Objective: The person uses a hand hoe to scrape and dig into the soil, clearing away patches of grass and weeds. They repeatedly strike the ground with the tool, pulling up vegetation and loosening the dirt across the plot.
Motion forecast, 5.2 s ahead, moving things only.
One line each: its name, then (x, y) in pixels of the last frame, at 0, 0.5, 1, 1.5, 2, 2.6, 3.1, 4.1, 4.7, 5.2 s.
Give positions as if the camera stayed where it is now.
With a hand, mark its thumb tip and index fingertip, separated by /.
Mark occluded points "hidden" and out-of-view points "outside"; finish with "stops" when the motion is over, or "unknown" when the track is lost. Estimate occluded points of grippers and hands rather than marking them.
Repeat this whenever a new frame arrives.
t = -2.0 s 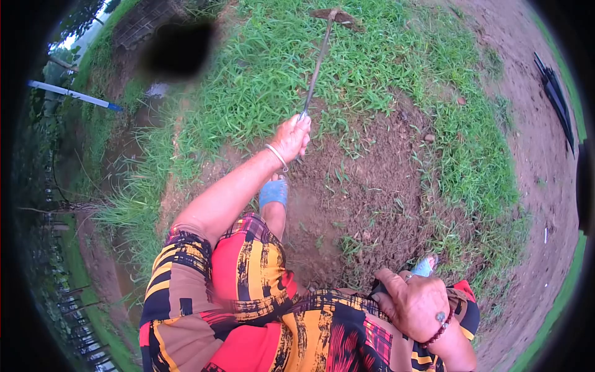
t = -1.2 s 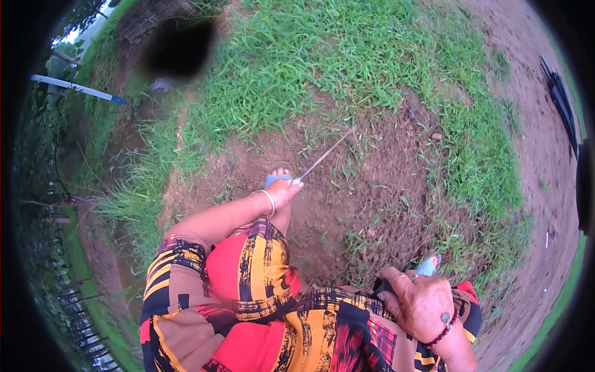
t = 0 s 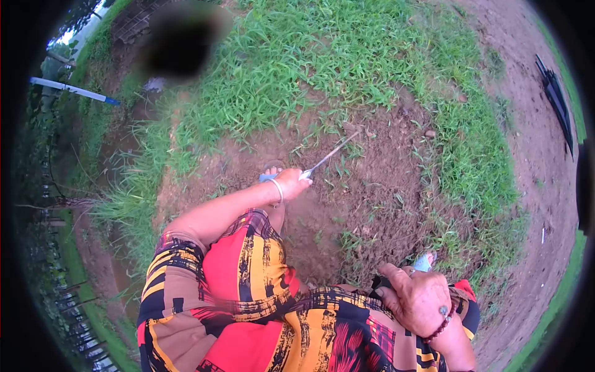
metal hand hoe: (332, 153) (327, 132) (273, 114) (257, 82) (255, 88) (245, 95) (280, 118) (266, 149) (256, 150) (272, 110)
left hand: (308, 182)/(297, 180) (312, 162)/(302, 162) (272, 147)/(272, 154) (262, 130)/(258, 132) (260, 128)/(260, 135) (248, 137)/(251, 150) (269, 156)/(271, 172) (257, 186)/(259, 196) (250, 179)/(248, 188) (262, 146)/(260, 154)
right hand: (386, 293)/(389, 272) (379, 293)/(383, 269) (373, 291)/(375, 269) (374, 294)/(376, 272) (372, 290)/(374, 269) (371, 295)/(373, 271) (374, 297)/(376, 274) (372, 294)/(374, 272) (367, 291)/(370, 269) (368, 293)/(368, 271)

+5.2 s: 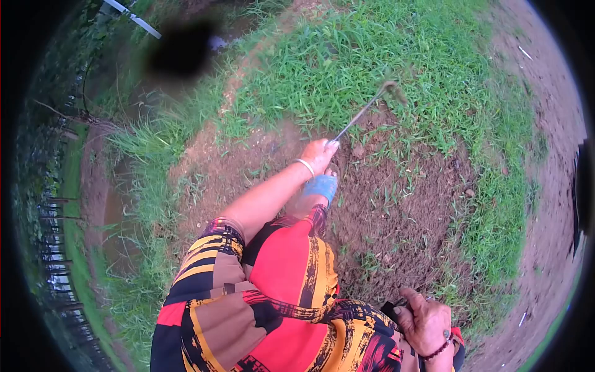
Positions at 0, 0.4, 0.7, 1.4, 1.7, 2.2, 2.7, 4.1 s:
metal hand hoe: (357, 116) (342, 127) (312, 148) (311, 147) (337, 123) (310, 150) (289, 97) (303, 176)
left hand: (336, 145)/(327, 151) (322, 163)/(316, 169) (300, 170)/(293, 176) (298, 177)/(292, 185) (316, 158)/(310, 165) (298, 182)/(291, 190) (289, 147)/(293, 160) (290, 197)/(290, 204)

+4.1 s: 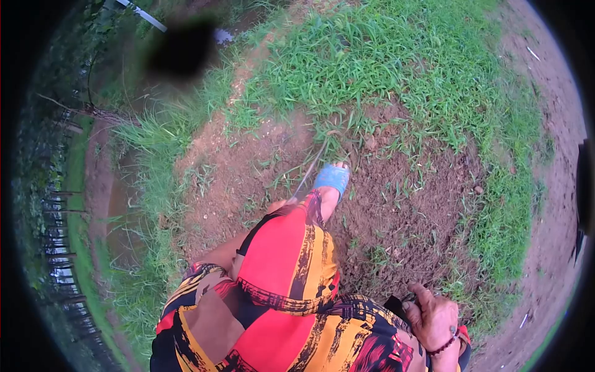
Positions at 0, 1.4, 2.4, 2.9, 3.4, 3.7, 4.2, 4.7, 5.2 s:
metal hand hoe: (311, 166) (285, 138) (297, 161) (300, 174) (299, 169) (273, 166) (282, 178) (283, 164) (294, 147)
left hand: (298, 188)/(297, 195) (279, 177)/(281, 193) (287, 193)/(280, 194) (283, 201)/(276, 203) (285, 190)/(279, 191) (259, 202)/(254, 203) (267, 203)/(260, 206) (269, 191)/(263, 195) (279, 175)/(275, 178)
right hand: (411, 308)/(417, 290) (407, 303)/(412, 286) (411, 320)/(419, 304) (412, 321)/(420, 309) (412, 319)/(422, 307) (412, 323)/(419, 312) (409, 314)/(417, 303) (407, 306)/(415, 295) (410, 304)/(415, 293)

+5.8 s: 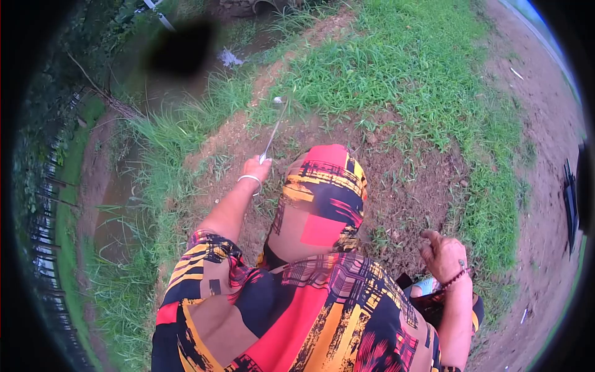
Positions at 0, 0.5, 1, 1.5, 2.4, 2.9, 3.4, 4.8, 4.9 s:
metal hand hoe: (273, 133) (333, 49) (342, 122) (333, 114) (331, 130) (331, 93) (320, 76) (331, 112) (328, 117)
left hand: (269, 160)/(261, 161) (326, 80)/(322, 89) (331, 140)/(328, 149) (330, 131)/(326, 140) (323, 150)/(323, 158) (328, 114)/(324, 122) (319, 100)/(322, 109) (323, 130)/(318, 136) (321, 131)/(316, 138)
right hand: (425, 248)/(429, 236) (446, 238)/(450, 231) (467, 223)/(470, 216) (451, 223)/(453, 216) (438, 217)/(439, 207) (438, 216)/(439, 206) (438, 219)/(440, 209) (437, 226)/(440, 216) (437, 224)/(441, 214)

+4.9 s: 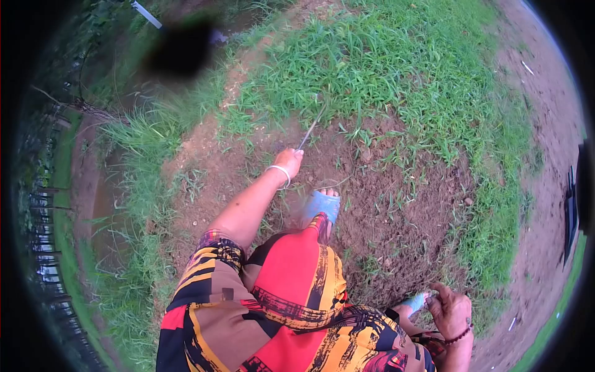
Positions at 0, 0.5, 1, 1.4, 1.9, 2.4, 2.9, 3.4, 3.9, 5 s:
metal hand hoe: (311, 129) (270, 106) (297, 145) (285, 123) (281, 147) (295, 108) (327, 159) (331, 129) (321, 114) (340, 124)
left hand: (302, 149)/(296, 156) (267, 152)/(268, 163) (284, 174)/(278, 179) (283, 170)/(280, 180) (269, 187)/(262, 190) (288, 150)/(287, 159) (314, 189)/(309, 193) (324, 156)/(318, 160) (313, 155)/(309, 167) (323, 149)/(317, 144)

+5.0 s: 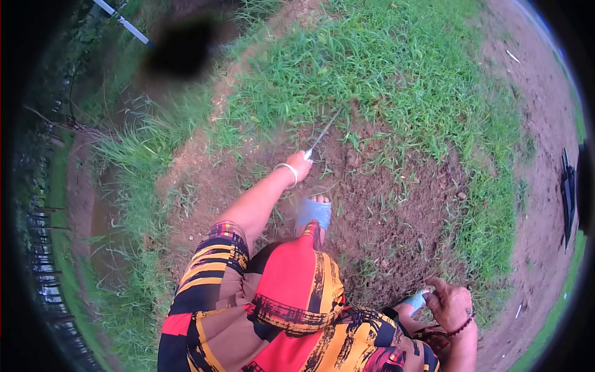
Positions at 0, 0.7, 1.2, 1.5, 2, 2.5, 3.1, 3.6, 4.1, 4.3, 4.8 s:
metal hand hoe: (325, 130) (340, 93) (327, 133) (342, 100) (331, 136) (318, 150) (316, 171) (329, 144) (313, 128) (329, 147) (303, 129)
left hand: (311, 157)/(305, 152) (332, 137)/(329, 143) (316, 163)/(310, 169) (331, 143)/(327, 149) (323, 156)/(322, 167) (303, 192)/(303, 201) (302, 205)/(298, 210) (318, 167)/(315, 179) (304, 175)/(306, 184) (318, 176)/(311, 186) (294, 173)/(299, 188)

